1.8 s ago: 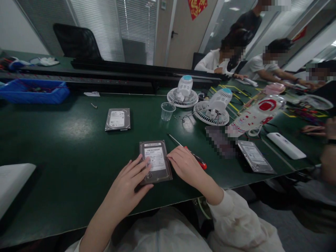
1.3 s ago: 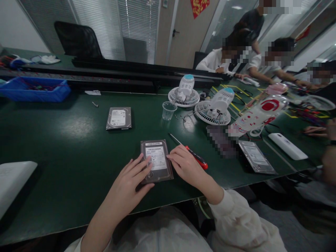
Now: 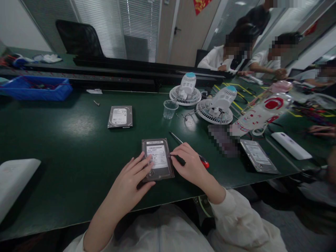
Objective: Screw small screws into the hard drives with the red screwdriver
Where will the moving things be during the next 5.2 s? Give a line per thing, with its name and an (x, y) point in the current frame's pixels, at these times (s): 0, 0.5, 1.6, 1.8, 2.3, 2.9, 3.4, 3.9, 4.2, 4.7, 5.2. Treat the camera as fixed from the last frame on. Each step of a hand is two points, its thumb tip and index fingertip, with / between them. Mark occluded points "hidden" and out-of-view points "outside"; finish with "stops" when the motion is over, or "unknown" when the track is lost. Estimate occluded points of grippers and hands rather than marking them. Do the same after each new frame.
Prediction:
red and black screwdriver: (196, 153) (196, 153) (196, 153) (196, 153) (196, 153) (196, 153) (196, 153) (203, 145) (221, 126) (205, 137) (200, 135)
right hand: (171, 155)/(169, 158) (169, 155)/(169, 161) (167, 153)/(169, 157) (167, 154)/(169, 157) (168, 153)/(170, 156) (168, 153)/(170, 157) (196, 160)/(202, 152) (207, 150)/(210, 145) (227, 131)/(233, 118) (218, 131)/(211, 117) (211, 129)/(204, 117)

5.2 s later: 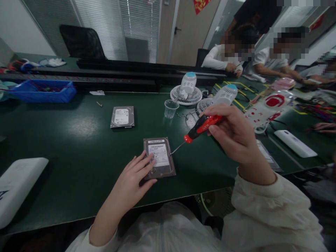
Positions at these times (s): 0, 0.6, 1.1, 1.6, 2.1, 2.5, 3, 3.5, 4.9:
red and black screwdriver: (196, 131) (204, 132) (205, 146) (188, 148) (183, 146) (178, 146) (177, 146) (181, 151) (189, 164)
small screw: (171, 154) (180, 155) (180, 156) hidden hidden hidden hidden (170, 154) (170, 154)
right hand: (209, 127)/(202, 115) (217, 126)/(212, 116) (195, 147)/(191, 150) (182, 155)/(180, 157) (180, 154)/(179, 156) (173, 154)/(172, 155) (172, 154)/(172, 156) (170, 154)/(171, 155) (168, 153)/(171, 155)

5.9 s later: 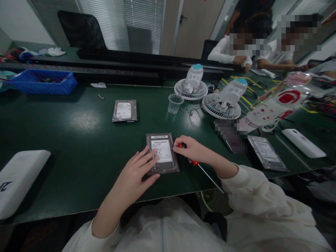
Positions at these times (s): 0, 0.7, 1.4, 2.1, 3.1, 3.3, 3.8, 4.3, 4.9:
red and black screwdriver: (193, 162) (193, 163) (195, 160) (208, 144) (209, 127) (206, 127) (205, 127) (202, 128) (191, 128)
right hand: (172, 149)/(176, 151) (171, 149)/(176, 151) (171, 150)/(177, 151) (200, 133)/(196, 124) (207, 130)/(222, 103) (205, 129)/(218, 102) (203, 130)/(216, 103) (196, 131)/(204, 106) (187, 123)/(183, 108)

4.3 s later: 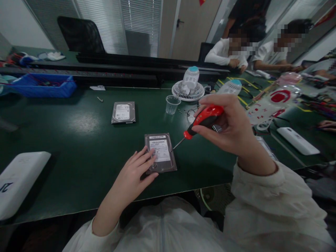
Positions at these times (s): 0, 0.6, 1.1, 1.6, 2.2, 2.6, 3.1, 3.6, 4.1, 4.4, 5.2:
red and black screwdriver: (195, 127) (185, 127) (188, 125) (185, 125) (186, 126) stops
right hand: (190, 130)/(197, 105) (182, 122)/(178, 108) (187, 110)/(182, 106) (185, 114)/(184, 109) (182, 113)/(194, 117) (182, 112)/(181, 107) (190, 106)/(191, 111) (186, 109)/(181, 100) (193, 118)/(180, 105) (185, 116)/(185, 104) (190, 122)/(181, 108)

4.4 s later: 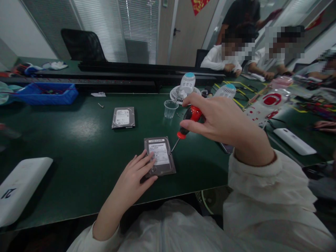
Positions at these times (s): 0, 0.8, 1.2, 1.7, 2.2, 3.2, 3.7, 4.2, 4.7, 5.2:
red and black screwdriver: (185, 128) (185, 130) (184, 129) (187, 128) (186, 129) (185, 130) (209, 119) (201, 151) (196, 150) (196, 150)
right hand: (180, 120)/(181, 109) (185, 126)/(177, 113) (189, 125)/(175, 112) (186, 125)/(179, 111) (187, 122)/(178, 111) (182, 128)/(179, 117) (204, 128)/(221, 121) (197, 157)/(204, 158) (200, 133)/(201, 130) (175, 116)/(177, 112)

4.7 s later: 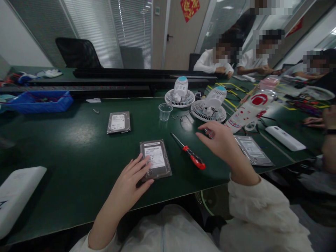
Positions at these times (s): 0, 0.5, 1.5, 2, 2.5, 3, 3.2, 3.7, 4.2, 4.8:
small screw: hidden hidden (176, 121) (172, 161) (169, 169) stops
left hand: (149, 177)/(154, 163) (147, 179)/(154, 163) (148, 176)/(153, 164) (146, 174)/(145, 161) (146, 174)/(141, 158) stops
right hand: (194, 134)/(195, 131) (170, 119)/(172, 115) (177, 122)/(176, 124) (172, 161)/(172, 164) (170, 169)/(168, 172) (171, 169)/(169, 173) (172, 170)/(169, 173) stops

